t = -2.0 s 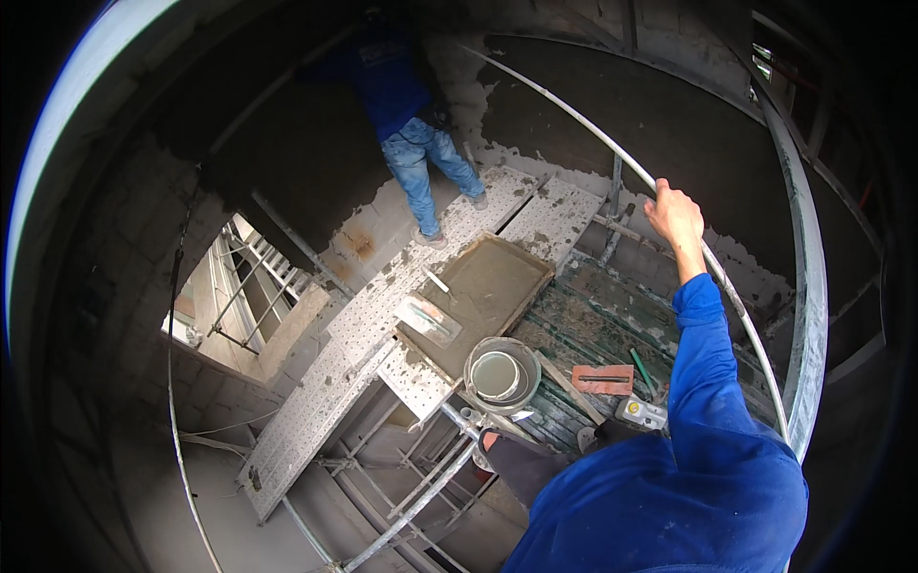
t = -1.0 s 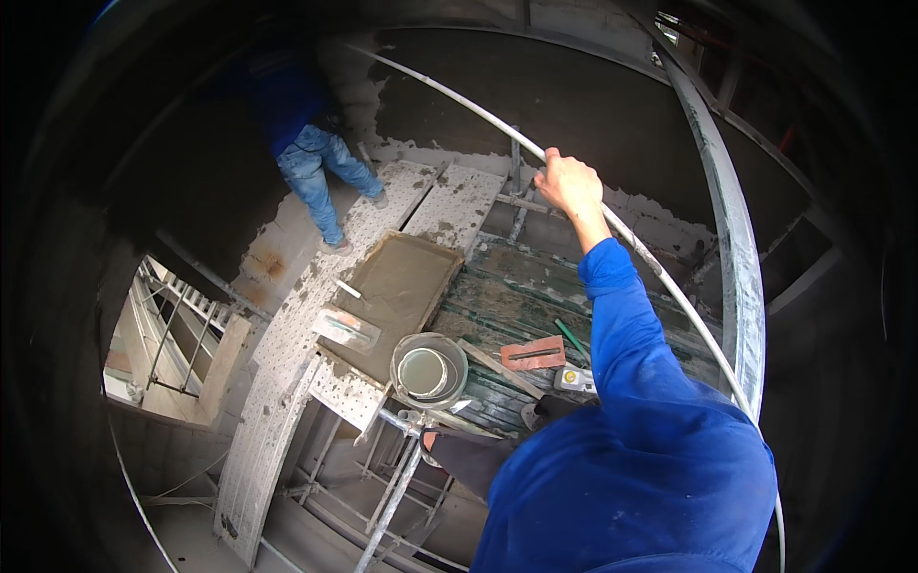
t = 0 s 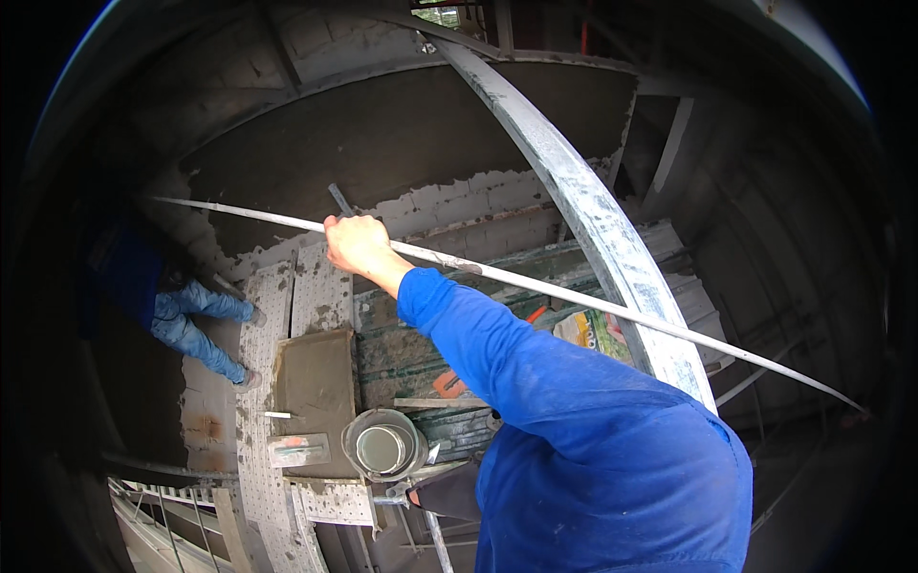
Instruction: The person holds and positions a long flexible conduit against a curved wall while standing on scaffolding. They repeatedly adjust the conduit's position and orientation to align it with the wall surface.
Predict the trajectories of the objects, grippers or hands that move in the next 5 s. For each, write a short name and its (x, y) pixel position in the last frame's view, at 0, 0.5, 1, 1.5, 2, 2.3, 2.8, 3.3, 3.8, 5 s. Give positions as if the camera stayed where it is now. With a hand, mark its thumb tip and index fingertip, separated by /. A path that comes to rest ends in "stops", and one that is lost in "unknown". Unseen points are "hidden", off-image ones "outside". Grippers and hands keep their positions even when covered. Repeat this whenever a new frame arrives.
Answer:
right hand: (338, 244)/(341, 231) (339, 244)/(346, 228) (348, 236)/(351, 213) (349, 213)/(348, 189) (346, 216)/(343, 191) (347, 213)/(345, 190) (345, 220)/(344, 194) (340, 235)/(348, 210) (338, 239)/(345, 216) (348, 247)/(351, 217)

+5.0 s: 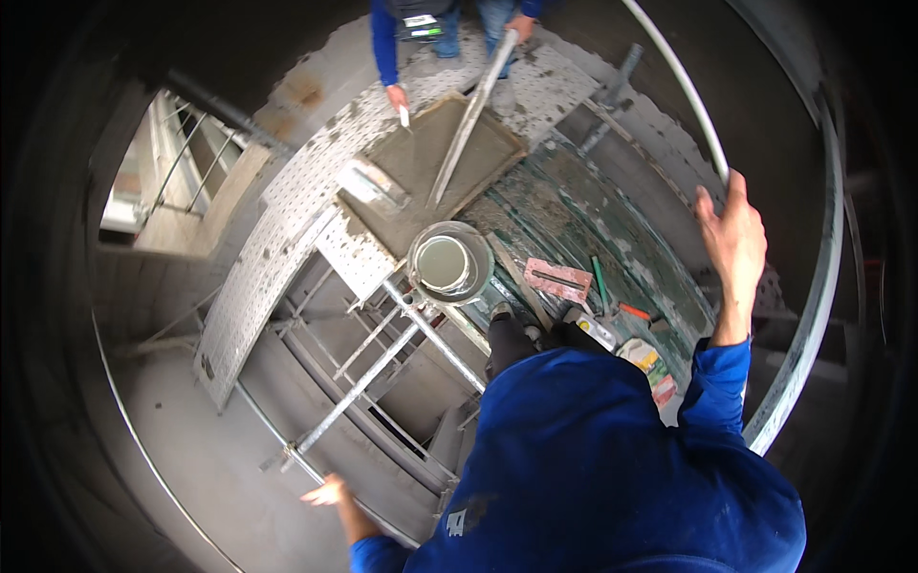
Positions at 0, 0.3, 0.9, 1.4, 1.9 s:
left hand: (322, 478)/(300, 498) (488, 303)/(445, 274) (631, 42)/(687, 13) (656, 146)/(681, 93) (447, 395)/(411, 376)
right hand: (704, 193)/(729, 177) (698, 198)/(723, 194) (694, 187)/(705, 177) (708, 195)/(730, 187) (727, 189)/(732, 177)

